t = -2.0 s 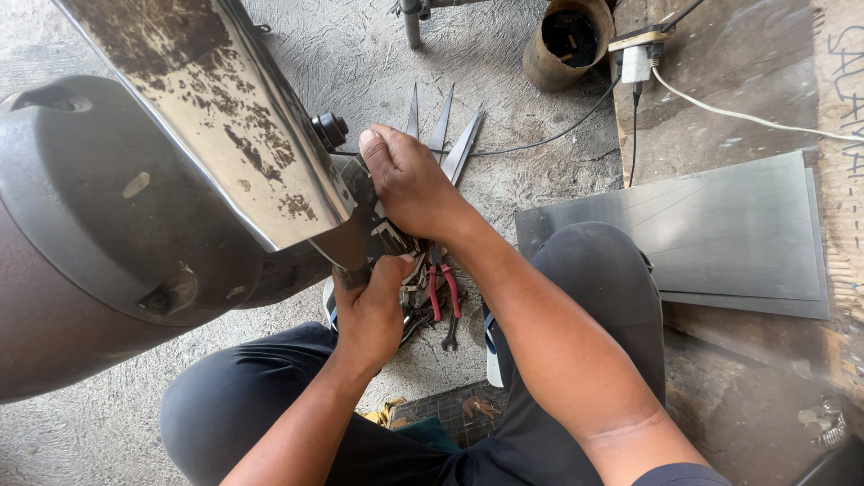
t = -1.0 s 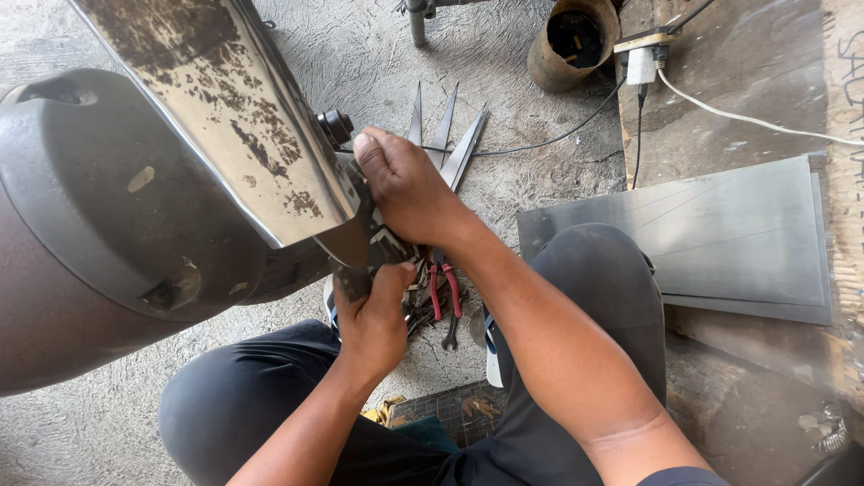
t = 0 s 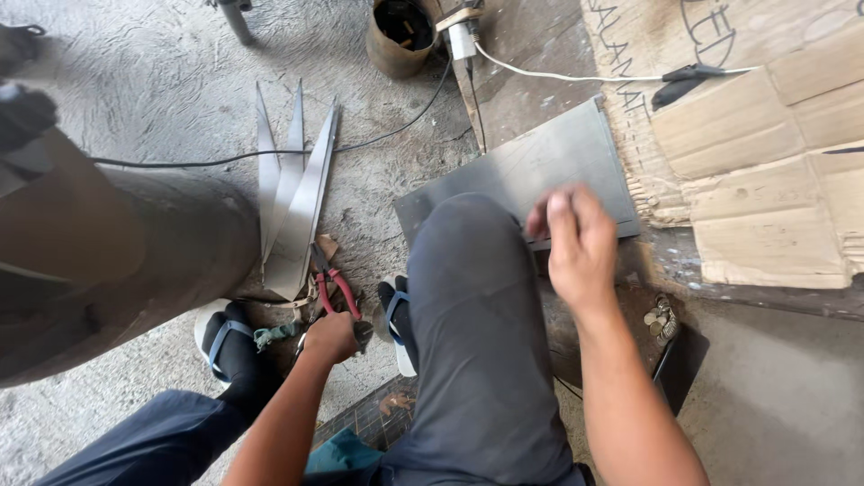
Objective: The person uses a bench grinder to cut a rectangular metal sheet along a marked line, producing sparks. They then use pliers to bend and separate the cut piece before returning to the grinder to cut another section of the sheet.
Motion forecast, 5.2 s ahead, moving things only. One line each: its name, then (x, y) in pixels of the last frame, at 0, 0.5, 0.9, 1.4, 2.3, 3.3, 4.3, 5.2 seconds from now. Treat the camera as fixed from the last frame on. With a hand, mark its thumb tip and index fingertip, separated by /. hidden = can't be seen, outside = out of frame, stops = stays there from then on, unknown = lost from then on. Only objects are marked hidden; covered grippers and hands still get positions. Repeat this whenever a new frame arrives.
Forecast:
rectangular metal sheet with scribed lines: (524, 182) (524, 182) (525, 193) (484, 189) (430, 295) (357, 313) (309, 291) (312, 300)
left hand: (354, 340)/(352, 326) (452, 170)/(460, 138) (473, 187)/(486, 143) (426, 183)/(436, 174) (383, 193)/(390, 171) (254, 280)/(256, 235) (227, 335)/(200, 267) (231, 355)/(203, 285)
right hand: (556, 195)/(539, 212) (567, 274)/(548, 277) (586, 279)/(572, 278) (613, 250)/(599, 252) (530, 217)/(522, 176) (395, 136)/(365, 111) (379, 188)/(380, 146) (384, 208)/(376, 157)

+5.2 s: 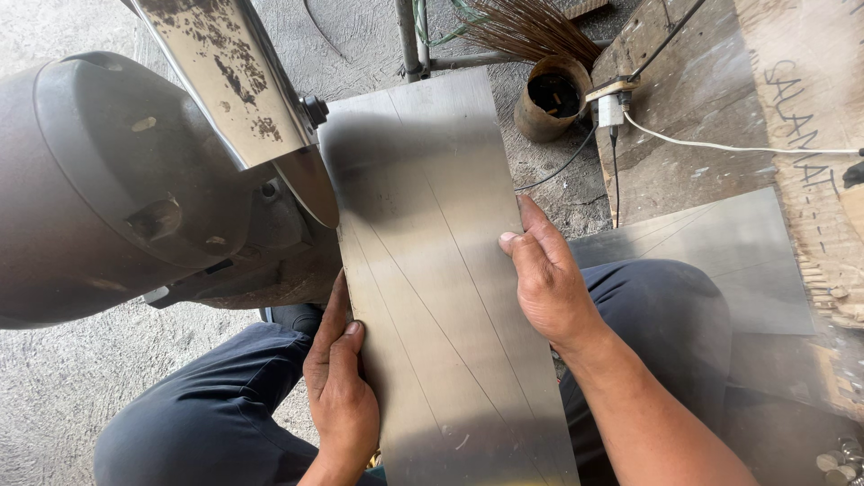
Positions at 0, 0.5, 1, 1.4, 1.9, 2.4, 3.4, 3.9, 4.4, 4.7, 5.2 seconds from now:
rectangular metal sheet with scribed lines: (439, 290) (438, 290) (439, 291) (439, 290) (442, 290) (443, 291) (441, 285) (439, 282) (435, 274) (433, 268) (431, 262)
right hand: (509, 241)/(510, 197) (511, 243)/(517, 201) (513, 245)/(522, 204) (514, 246)/(522, 206) (516, 244)/(524, 206) (521, 244)/(528, 205) (512, 235)/(498, 192) (508, 231)/(483, 192) (505, 221)/(477, 184) (501, 216)/(474, 180) (497, 206)/(470, 175)

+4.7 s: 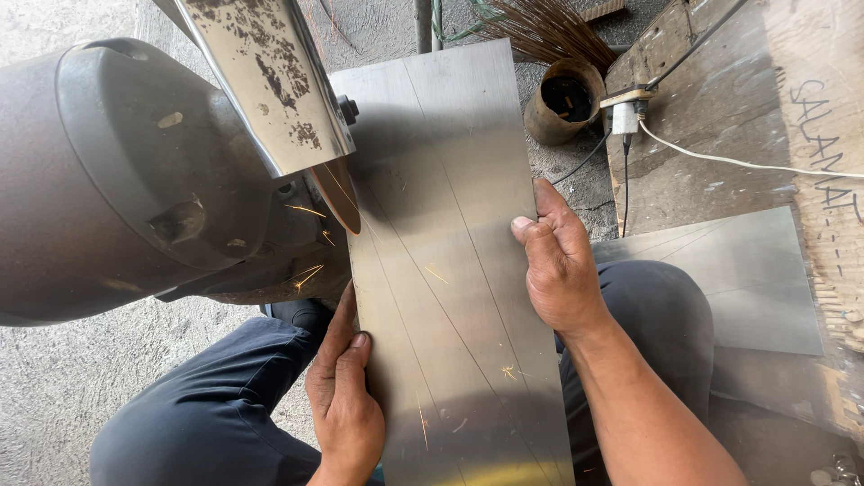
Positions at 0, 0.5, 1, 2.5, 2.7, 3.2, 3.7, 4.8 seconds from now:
rectangular metal sheet with scribed lines: (445, 273) (443, 266) (439, 256) (427, 225) (425, 221) (420, 208) (416, 195) (417, 205)
left hand: (361, 342)/(355, 286) (358, 344)/(354, 286) (354, 340)/(350, 285) (343, 335)/(337, 284) (338, 333)/(332, 284) (337, 330)/(333, 281) (333, 323)/(329, 277) (341, 334)/(337, 286)
right hand: (518, 223)/(491, 185) (515, 213)/(488, 180) (506, 200)/(479, 173) (490, 158)/(468, 145) (487, 153)/(464, 135) (480, 133)/(462, 124) (475, 118)/(481, 131) (479, 126)/(454, 110)

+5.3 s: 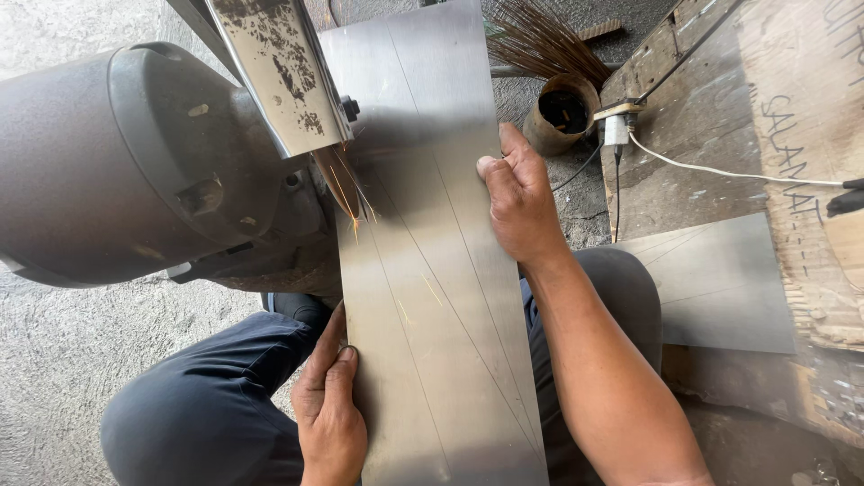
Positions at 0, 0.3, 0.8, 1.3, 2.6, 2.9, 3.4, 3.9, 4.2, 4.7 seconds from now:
rectangular metal sheet with scribed lines: (424, 236) (429, 252) (437, 276) (444, 294) (405, 217) stops
left hand: (348, 354)/(346, 306) (353, 371)/(348, 322) (359, 398)/(352, 350) (367, 420)/(357, 372) (338, 345)/(341, 314) (339, 352)/(342, 322) (340, 361)/(340, 330) (339, 362)/(338, 332) (339, 364)/(338, 333) (339, 357)/(336, 326)
right hand: (482, 161)/(465, 156) (488, 178)/(463, 160) (499, 204)/(476, 178) (506, 225)/(486, 204) (487, 241)/(478, 232) (494, 247)/(496, 229) (496, 255)/(498, 236) (496, 257)/(498, 236) (497, 257)/(497, 236) (491, 251)/(484, 271)

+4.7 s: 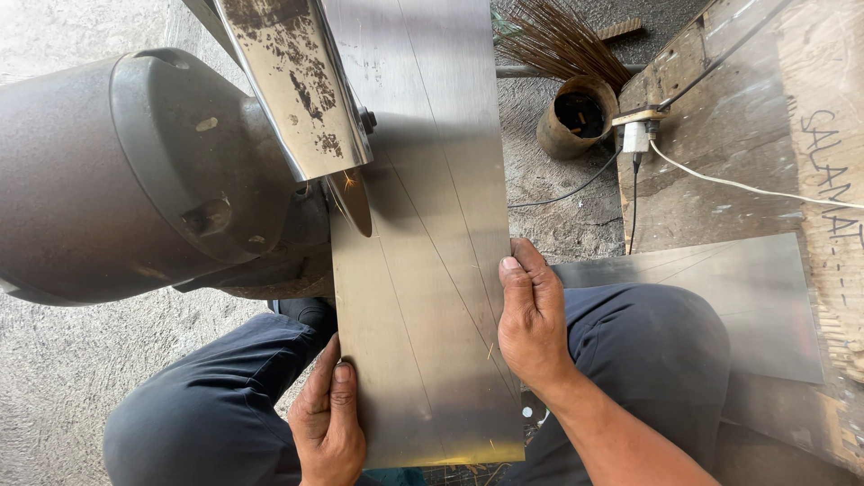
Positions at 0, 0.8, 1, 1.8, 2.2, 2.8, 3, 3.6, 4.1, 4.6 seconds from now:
rectangular metal sheet with scribed lines: (420, 224) (418, 211) (417, 206) (415, 184) (410, 173) (405, 158) (404, 151) (399, 131) (394, 117) (391, 98)
left hand: (345, 367)/(342, 334) (344, 357)/(343, 323) (342, 352)/(341, 317) (336, 331)/(336, 298) (335, 332)/(335, 299) (329, 330)/(329, 297) (328, 330)/(326, 300) (322, 325)/(323, 295) (319, 317)/(324, 287) (315, 309)/(320, 277)
right hand: (505, 263)/(497, 284) (503, 248)/(497, 275) (502, 242)/(493, 267) (496, 216)/(487, 241) (491, 202)/(480, 226) (487, 181)/(479, 209) (483, 178)/(475, 200) (476, 152)/(471, 178) (471, 131)/(470, 162) (464, 116)/(467, 146)

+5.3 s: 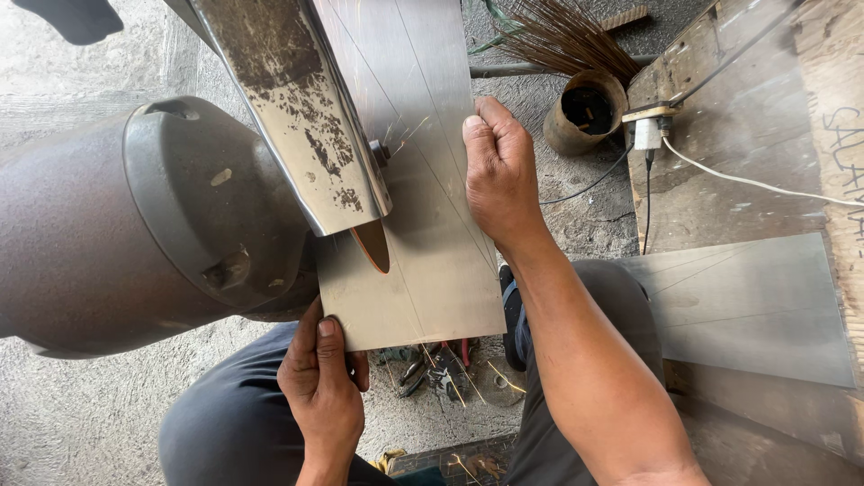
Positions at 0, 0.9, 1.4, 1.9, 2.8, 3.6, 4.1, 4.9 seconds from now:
rectangular metal sheet with scribed lines: (393, 105) (404, 150) (412, 177) (421, 202) (438, 211) (392, 137) (394, 139) (399, 140)
left hand: (328, 324)/(334, 290) (346, 368)/(347, 333) (351, 394)/(352, 359) (358, 419)/(356, 389) (404, 389)/(414, 357) (355, 331)/(361, 296) (349, 337)/(357, 302) (346, 340)/(356, 310)
right hand: (471, 120)/(471, 150) (486, 169)/(484, 195) (497, 200)/(476, 211) (504, 232)/(487, 243) (524, 251)/(518, 235) (480, 202)/(468, 214) (482, 210)/(466, 220) (484, 213)/(467, 220)

